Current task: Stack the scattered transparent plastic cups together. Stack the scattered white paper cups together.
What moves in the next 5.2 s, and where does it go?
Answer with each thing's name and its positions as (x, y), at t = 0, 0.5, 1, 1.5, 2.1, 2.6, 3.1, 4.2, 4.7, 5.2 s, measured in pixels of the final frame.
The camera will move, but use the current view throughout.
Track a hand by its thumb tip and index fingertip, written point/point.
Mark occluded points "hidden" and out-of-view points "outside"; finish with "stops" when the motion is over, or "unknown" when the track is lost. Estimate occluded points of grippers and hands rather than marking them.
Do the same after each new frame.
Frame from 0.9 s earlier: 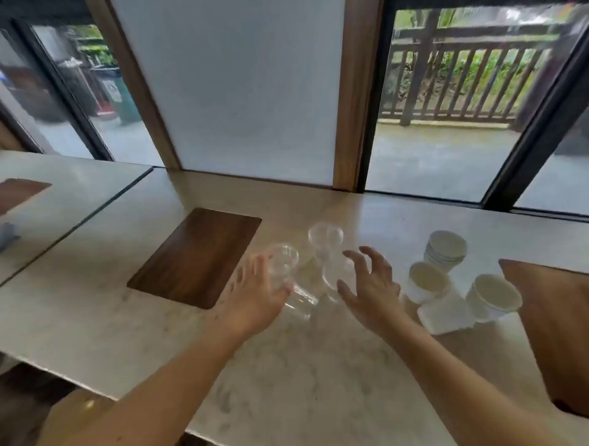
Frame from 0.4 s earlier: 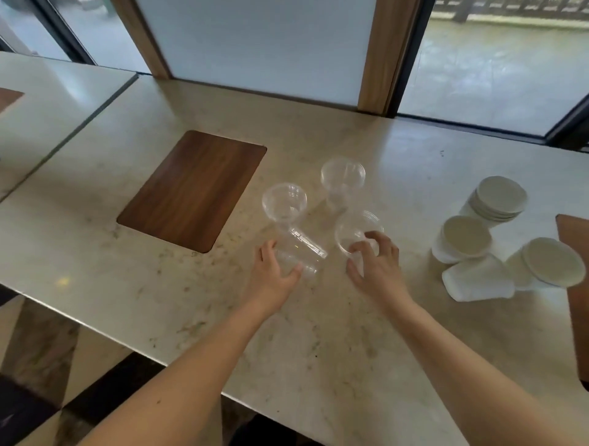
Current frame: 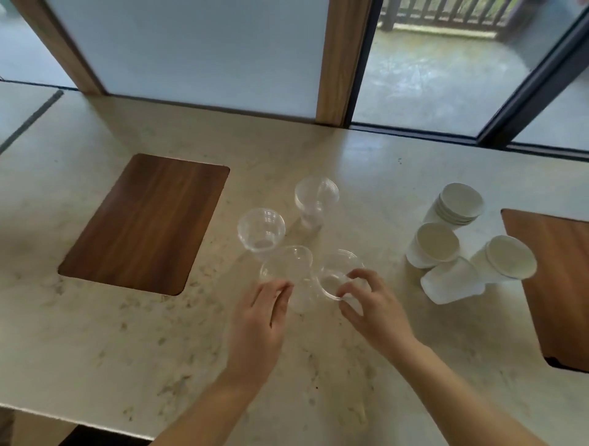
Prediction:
transparent plastic cup: (288, 271) (315, 261) (318, 253) (321, 232) (322, 260) (358, 202) (283, 248) (286, 242) stops
transparent plastic cup: (339, 275) (315, 266) (306, 250) (285, 222) (300, 247) (343, 185) hidden hidden hidden hidden
transparent plastic cup: (261, 232) (261, 232) (263, 232) (278, 258) (313, 265) (342, 207) hidden hidden hidden hidden
transparent plastic cup: (316, 200) (316, 200) (316, 200) (316, 200) (316, 200) (312, 215) (282, 254) (285, 247) stops
white paper cup: (433, 246) (433, 246) (433, 246) (433, 246) (433, 246) (433, 246) (433, 246) (451, 243) (482, 280) (437, 287)
white paper cup: (452, 281) (452, 281) (452, 281) (452, 281) (452, 281) (452, 281) (452, 281) (459, 299) (455, 286) (437, 292)
left hand: (289, 291)/(291, 286) (315, 285)/(318, 277) (277, 249)/(243, 211) (286, 283)/(270, 225) (285, 244)/(285, 216) (324, 236)/(301, 197) (300, 280)/(263, 234) (483, 255)/(450, 214) (524, 303)/(491, 246) (474, 309)/(445, 259)
right hand: (341, 307)/(343, 299) (322, 302)/(341, 274) (308, 303)/(318, 273) (311, 264)/(320, 262) (305, 280)/(325, 287) (347, 217)/(354, 226) (302, 283)/(315, 252) (464, 321)/(478, 319) (452, 318)/(456, 303) (505, 272)/(544, 246)

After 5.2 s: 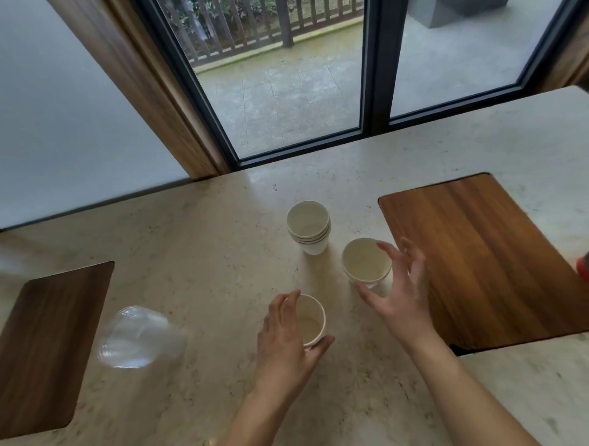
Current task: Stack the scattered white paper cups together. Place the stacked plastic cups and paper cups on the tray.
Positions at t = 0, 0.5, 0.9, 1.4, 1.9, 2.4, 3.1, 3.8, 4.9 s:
transparent plastic cup: (135, 337) (135, 337) (135, 337) (135, 337) (135, 337) (142, 331) (284, 379) outside outside
transparent plastic cup: (144, 339) (144, 339) (144, 339) (144, 339) (144, 339) (152, 336) (287, 381) outside outside
white paper cup: (305, 320) (323, 284) (345, 286) (323, 186) (298, 221) (238, 293) outside hidden outside
white paper cup: (306, 326) (329, 287) hidden hidden hidden hidden hidden hidden hidden
white paper cup: (366, 263) (349, 295) (346, 297) (322, 202) hidden hidden hidden hidden hidden
stack of white paper cups: (309, 226) (309, 226) (309, 226) (305, 225) (302, 239) (246, 308) outside outside outside
left hand: (333, 336)/(298, 291) (352, 293)/(306, 252) (330, 267)/(316, 243) (330, 235)/(297, 211) (251, 314)/(244, 302) (182, 346)/(145, 334) (304, 422)/(288, 365) outside outside
right hand: (353, 284)/(378, 243) (320, 321)/(354, 263) (331, 315)/(351, 268) (307, 213)/(341, 172) (286, 256)/(312, 202) (218, 329)/(254, 279) outside/(437, 438) outside outside

